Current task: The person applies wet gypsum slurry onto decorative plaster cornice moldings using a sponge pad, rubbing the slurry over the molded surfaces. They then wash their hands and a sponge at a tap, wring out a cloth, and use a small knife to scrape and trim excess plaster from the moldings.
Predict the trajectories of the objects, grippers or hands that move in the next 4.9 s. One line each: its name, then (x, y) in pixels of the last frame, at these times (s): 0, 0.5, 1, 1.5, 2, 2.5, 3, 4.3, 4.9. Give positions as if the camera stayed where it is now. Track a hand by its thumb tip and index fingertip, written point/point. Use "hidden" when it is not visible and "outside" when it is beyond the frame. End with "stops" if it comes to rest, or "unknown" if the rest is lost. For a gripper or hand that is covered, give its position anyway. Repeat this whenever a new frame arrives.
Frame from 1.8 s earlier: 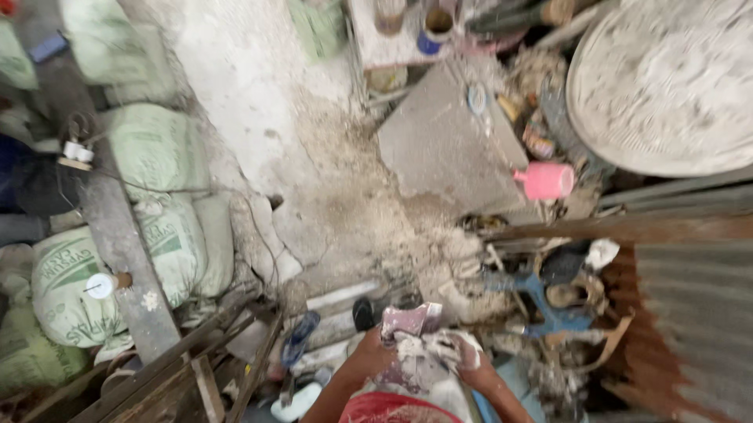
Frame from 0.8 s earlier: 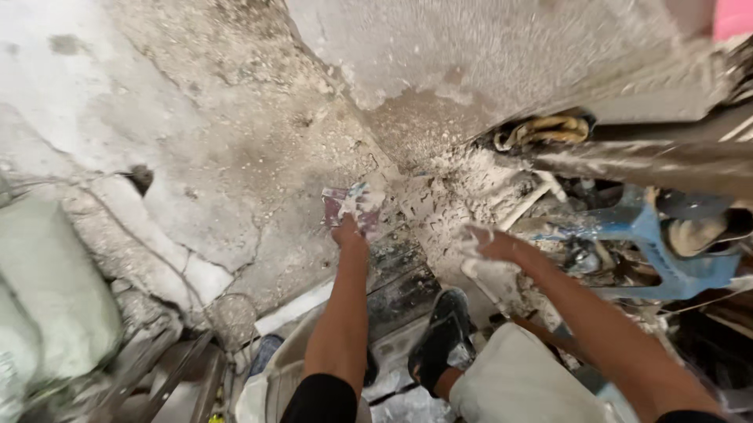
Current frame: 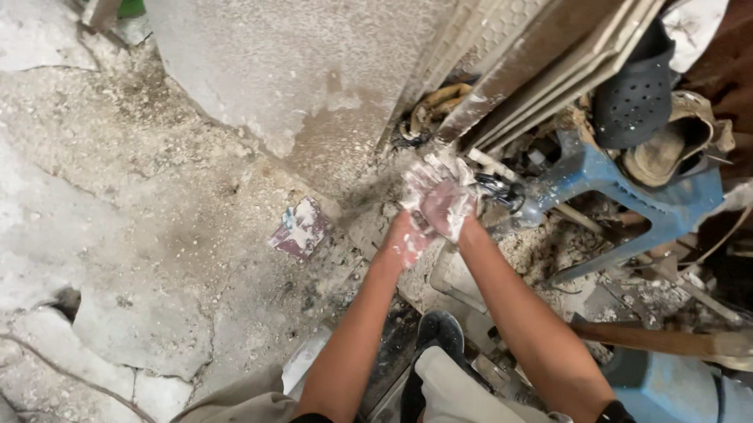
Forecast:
left hand: (412, 198)/(430, 197) (429, 173)/(429, 171) (429, 169)/(444, 170) (442, 207)/(442, 198) (433, 172)/(426, 165) (429, 165)/(424, 156) (419, 197)/(427, 191) (409, 163)/(414, 165) (421, 172)/(425, 169)
right hand: (434, 165)/(420, 163) (435, 167)/(425, 161) (420, 188)/(417, 185) (409, 183)/(408, 189) (421, 180)/(418, 200) (405, 198)/(412, 187) (398, 172)/(397, 183) (413, 170)/(403, 165) (427, 169)/(409, 184)

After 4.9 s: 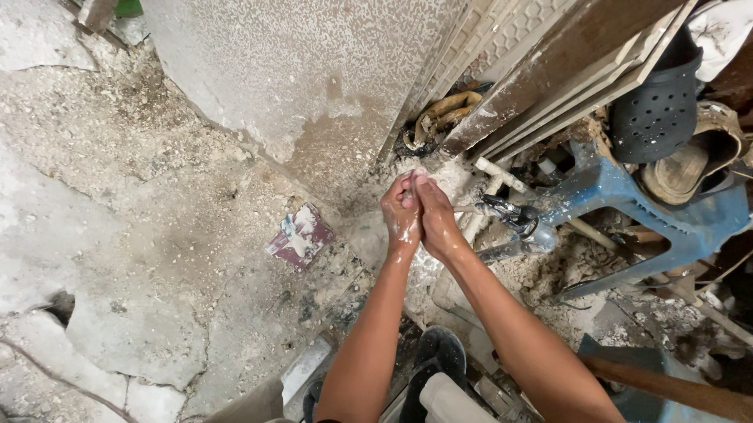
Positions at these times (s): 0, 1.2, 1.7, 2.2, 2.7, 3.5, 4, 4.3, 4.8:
left hand: (424, 180)/(428, 176) (445, 213)/(442, 186) (458, 236)/(442, 186) (463, 232)/(444, 185) (457, 234)/(439, 189) (434, 199)/(433, 176) (469, 230)/(413, 195) (436, 179)/(439, 186) (433, 185)/(434, 182)
right hand: (430, 177)/(410, 192) (439, 161)/(420, 179) (424, 186)/(419, 193) (435, 170)/(424, 191) (442, 176)/(423, 190) (456, 177)/(431, 188) (428, 153)/(414, 178) (429, 183)/(411, 184) (412, 202)/(428, 195)

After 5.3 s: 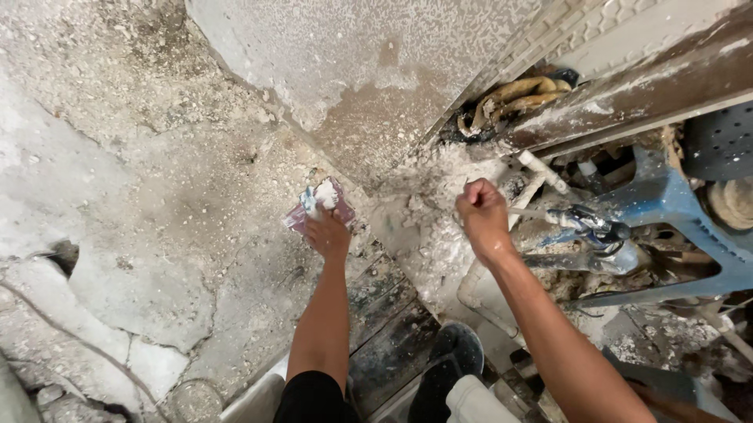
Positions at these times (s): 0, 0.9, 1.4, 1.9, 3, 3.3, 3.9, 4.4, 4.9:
small blue plastic scraper: (314, 197) (345, 189) (445, 206) (455, 203) (454, 205) (465, 199) (472, 197) (462, 210) (451, 205)
left hand: (334, 209)/(315, 201) (350, 201)/(345, 191) (451, 216)/(441, 193) (458, 203)/(462, 200) (447, 170)/(455, 186) (435, 171)/(462, 175) (467, 202)/(469, 189) (451, 191)/(457, 178) (455, 183)/(454, 187)
right hand: (459, 206)/(465, 202) (441, 218)/(438, 204) (436, 227)/(434, 223) (448, 223)/(445, 219) (440, 223)/(447, 222) (446, 213)/(465, 200) (458, 211)/(462, 205) (446, 220)/(447, 223) (441, 222)/(449, 213)

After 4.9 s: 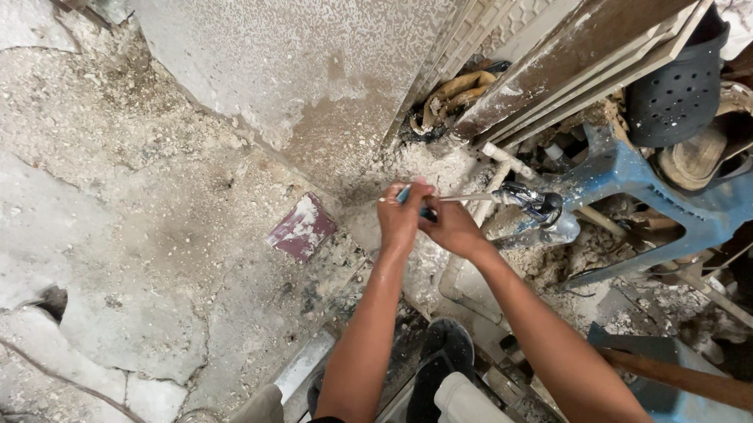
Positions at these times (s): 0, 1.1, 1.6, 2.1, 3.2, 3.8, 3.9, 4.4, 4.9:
maroon plastic sheet: (302, 228) (302, 228) (302, 228) (302, 228) (302, 228) (302, 228) (302, 226) (306, 219) (376, 209)
small blue plastic scraper: (415, 203) (410, 209) (408, 211) (438, 202) (428, 227) (434, 211) (434, 213) (419, 221) (397, 217)
left hand: (422, 184)/(423, 187) (399, 176)/(417, 195) (419, 184)/(424, 181) (432, 182)/(427, 173) (425, 181)/(432, 189) (314, 220)/(304, 234) (310, 234)/(276, 249) (310, 222)/(303, 220) (388, 222)/(401, 229)
right hand: (415, 223)/(423, 213) (418, 217)/(410, 208) (419, 219)/(414, 212) (437, 214)/(434, 211) (425, 231)/(423, 236) (431, 197)/(413, 200) (427, 196)/(411, 199) (414, 215)/(418, 222) (401, 225)/(404, 221)

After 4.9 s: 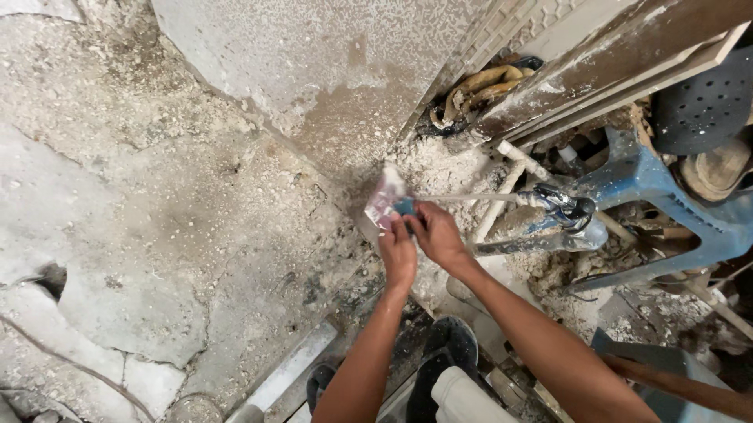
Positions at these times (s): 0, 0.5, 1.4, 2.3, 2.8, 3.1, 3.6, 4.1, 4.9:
maroon plastic sheet: (387, 200) (413, 212) (422, 201) (423, 217) (434, 231) (412, 196) (405, 177) (411, 180) (412, 179)
small blue plastic scraper: (406, 209) (427, 200) (438, 189) (422, 186) (429, 169) (443, 194) (429, 206) (419, 211) (415, 210)
left hand: (396, 214)/(408, 222) (423, 220)/(424, 229) (424, 206)/(424, 207) (427, 198)/(431, 211) (418, 215)/(402, 234) (398, 184)/(409, 189) (386, 179)/(401, 184) (393, 184)/(401, 193) (394, 183)/(401, 202)
right hand: (409, 218)/(412, 214) (430, 199)/(435, 204) (435, 186)/(438, 189) (424, 192)/(422, 186) (428, 178)/(429, 179) (438, 197)/(439, 201) (434, 204)/(435, 210) (422, 213)/(423, 210) (421, 215)/(419, 211)

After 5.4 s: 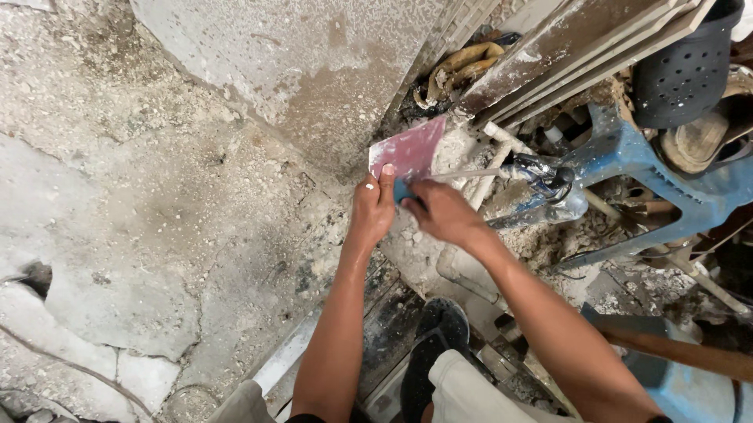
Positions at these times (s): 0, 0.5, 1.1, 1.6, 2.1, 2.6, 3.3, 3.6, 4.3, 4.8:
maroon plastic sheet: (406, 156) (407, 157) (416, 178) (397, 165) (403, 175) (419, 176) (419, 162) (419, 161) (411, 153) (417, 146)
small blue plastic scraper: (404, 192) (404, 190) (457, 162) (420, 167) (420, 143) (436, 157) (428, 210) (441, 204) (437, 206) (435, 207)
left hand: (389, 168)/(388, 189) (389, 167)/(395, 183) (426, 213)/(383, 145) (389, 178)/(391, 175) (405, 184)/(411, 180) (417, 196)/(415, 171) (412, 197)/(423, 165) (427, 199)/(429, 163) (448, 207)/(428, 145) (437, 194)/(434, 148)
right hand: (409, 203)/(410, 200) (410, 197)/(408, 193) (442, 170)/(439, 176) (423, 166)/(420, 166) (422, 142)/(422, 148) (438, 147)/(433, 149) (419, 173)/(412, 167) (449, 155)/(423, 150) (414, 175)/(416, 160) (440, 155)/(421, 152)

